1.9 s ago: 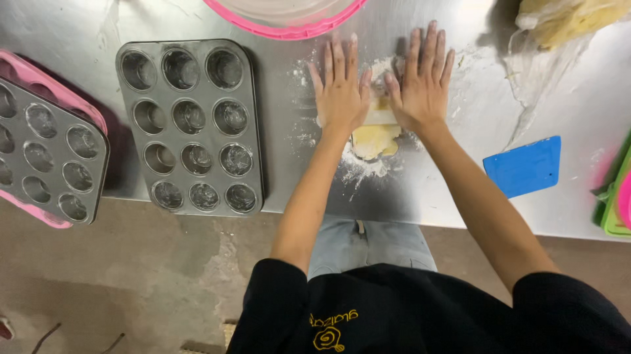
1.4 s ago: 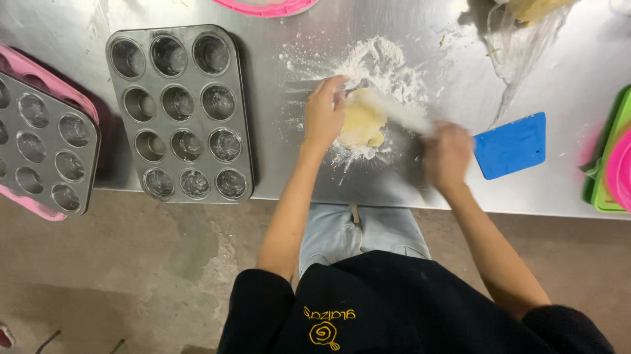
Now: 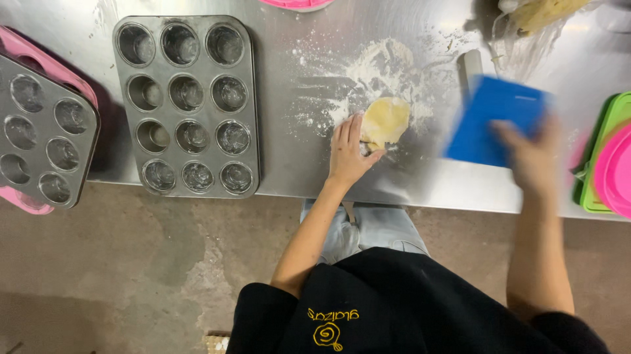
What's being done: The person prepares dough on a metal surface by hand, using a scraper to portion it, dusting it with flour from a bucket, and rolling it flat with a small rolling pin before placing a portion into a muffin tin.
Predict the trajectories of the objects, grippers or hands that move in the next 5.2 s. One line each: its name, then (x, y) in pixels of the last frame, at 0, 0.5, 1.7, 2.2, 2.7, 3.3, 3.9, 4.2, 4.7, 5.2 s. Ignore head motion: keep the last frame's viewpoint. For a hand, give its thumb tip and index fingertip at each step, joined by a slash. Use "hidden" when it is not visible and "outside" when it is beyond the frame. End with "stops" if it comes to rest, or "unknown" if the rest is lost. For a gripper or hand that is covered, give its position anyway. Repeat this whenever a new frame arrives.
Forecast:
blue plastic dough scraper: (496, 122) (367, 113) (373, 112) (537, 127) (531, 131) stops
pale yellow dough portion: (385, 121) (385, 121) (385, 121) (385, 121) (400, 103) hidden hidden hidden (406, 127) (415, 101)
small yellow dough lump: hidden hidden hidden (417, 34) (417, 21) stops
left hand: (385, 150)/(360, 115) (379, 146)/(364, 117) (371, 128)/(363, 119) (420, 27)/(414, 11) (415, 125)/(420, 93) (356, 130)/(340, 142) (376, 72)/(399, 84) (354, 79)/(357, 103) (428, 106)/(405, 81) (386, 101)/(393, 111)
right hand: (497, 121)/(521, 102) (374, 148)/(370, 123) (389, 138)/(385, 111) (536, 134)/(564, 128) (444, 121)/(446, 106) (371, 110)/(377, 109) (371, 103)/(372, 92) (397, 98)/(396, 77) (405, 114)/(393, 114) (385, 94)/(393, 107)

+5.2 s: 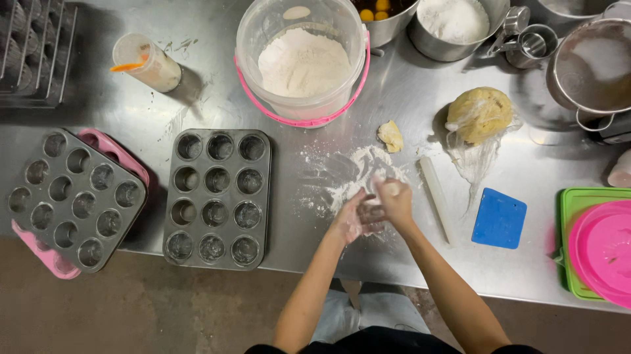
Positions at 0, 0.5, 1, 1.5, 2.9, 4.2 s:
white rolling pin: (437, 201) (437, 201) (437, 201) (437, 201) (370, 210) (374, 226)
pale yellow dough portion: (391, 189) (346, 187) hidden hidden (370, 187) (376, 205)
left hand: (368, 187)/(377, 197) (356, 169)/(360, 201) (363, 183)/(366, 180) (334, 184)/(331, 205) (352, 193)/(342, 168) (372, 225)/(366, 192)
right hand: (367, 183)/(374, 192) (388, 195)/(375, 196) (408, 174)/(395, 199) (440, 197)/(442, 183) (384, 220)/(387, 206) (381, 212)/(402, 187)

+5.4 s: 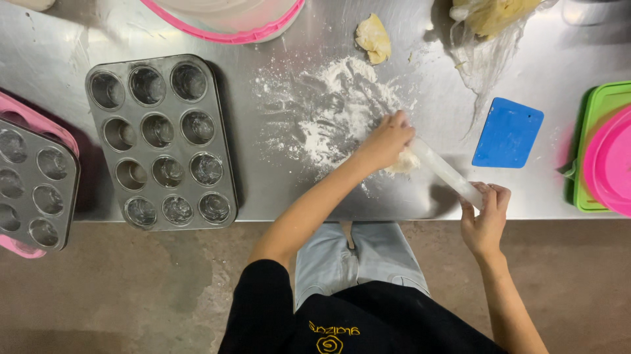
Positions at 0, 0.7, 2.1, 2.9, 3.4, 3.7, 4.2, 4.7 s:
white rolling pin: (446, 172) (466, 172) (357, 129) (368, 150) (461, 129) (347, 167) (337, 153) (344, 162)
pale yellow dough portion: (400, 159) (338, 67) (358, 129) (360, 133) (345, 137) (350, 148) (344, 137) (354, 134)
left hand: (405, 149)/(405, 144) (332, 61)/(332, 47) (338, 100)/(325, 71) (357, 139)/(334, 117) (368, 159)/(353, 149) (313, 150)/(291, 126) (315, 126)/(299, 101) (341, 135)/(334, 122)
right hand: (463, 198)/(475, 188) (478, 199)/(492, 185) (366, 115)/(379, 79) (378, 159)/(376, 134) (465, 160)/(477, 147) (372, 173)/(373, 159) (349, 133)/(363, 101) (367, 160)/(368, 138)

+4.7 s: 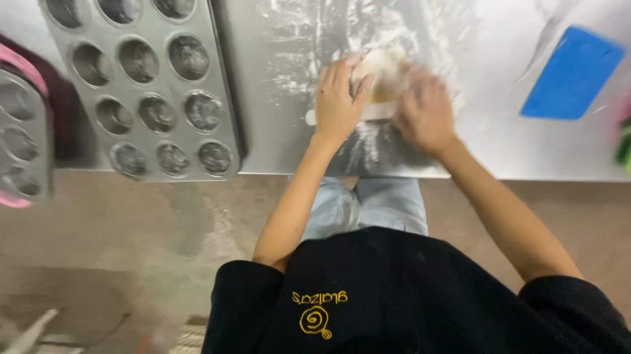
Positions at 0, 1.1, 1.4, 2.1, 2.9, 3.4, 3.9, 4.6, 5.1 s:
white rolling pin: (370, 112) (373, 26) (370, 50) (394, 108) (366, 85) (372, 42) (397, 93) (418, 100) (388, 91)
pale yellow dough portion: (381, 77) (368, 72) (371, 66) (377, 69) (366, 90) (371, 64) (378, 82) (413, 86) (395, 76)
left hand: (369, 78)/(361, 59) (347, 19)/outside (345, 12)/outside (378, 65)/(363, 41) (344, 38)/outside outside (392, 71)/(390, 25) (368, 88)/(353, 42) (365, 71)/(348, 33)
right hand: (397, 110)/(402, 82) (385, 39)/outside (390, 31)/outside (428, 119)/(414, 102) (378, 42)/outside outside (417, 104)/(421, 87) (457, 122)/(459, 103) (408, 85)/(432, 37)

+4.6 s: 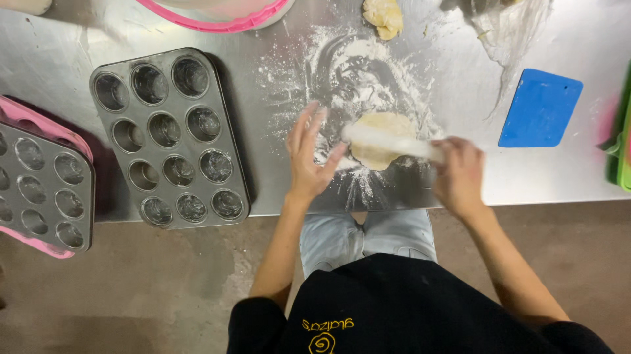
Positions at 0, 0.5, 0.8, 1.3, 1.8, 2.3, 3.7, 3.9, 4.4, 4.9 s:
white rolling pin: (399, 145) (366, 137) (367, 112) (379, 153) (473, 172) (410, 135) (371, 158) (380, 168) (530, 160) (369, 150)
pale yellow dough portion: (383, 140) (368, 132) (371, 127) (382, 129) (372, 135) (373, 126) (373, 120) (379, 124) (351, 126) (378, 128)
left hand: (345, 144)/(328, 110) (345, 128)/(328, 99) (345, 76)/(321, 47) (364, 139)/(350, 115) (360, 135)/(357, 125) (335, 126)/(323, 105) (346, 149)/(336, 127) (377, 106)/(353, 71) (357, 142)/(350, 146) (346, 141)/(328, 112)
right hand: (438, 161)/(435, 145) (384, 135)/(399, 96) (378, 79)/(403, 33) (396, 160)/(394, 134) (494, 186)/(499, 171) (435, 154)/(444, 138) (391, 161)/(387, 141) (396, 169)/(392, 162) (533, 181)/(548, 174) (386, 160)/(397, 142)

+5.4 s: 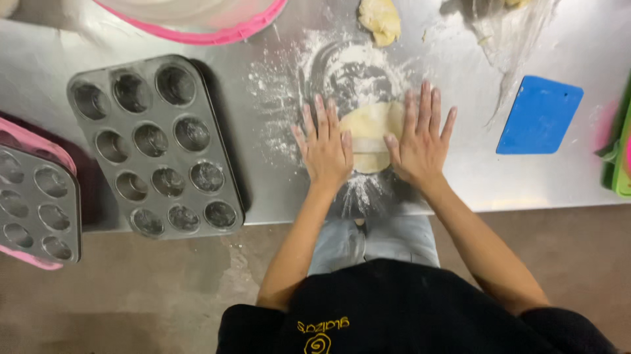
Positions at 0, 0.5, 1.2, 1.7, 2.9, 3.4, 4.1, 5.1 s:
white rolling pin: (371, 146) (369, 148) (357, 168) (453, 157) (335, 222) stops
pale yellow dough portion: (374, 136) (369, 136) (361, 142) (375, 148) (192, 239) (201, 234) stops
left hand: (348, 129)/(330, 101) (349, 140)/(331, 110) (337, 153)/(317, 127) (378, 132)/(355, 115) (196, 230)/(194, 227) (214, 222)/(206, 217) (216, 223)/(202, 225) (209, 227)/(203, 227)
right hand: (386, 132)/(410, 92) (383, 145)/(400, 103) (374, 155)/(379, 117) (481, 169)/(482, 153) (211, 221)/(187, 206) (226, 228)/(223, 226) (247, 227)/(234, 225) (247, 238)/(232, 231)

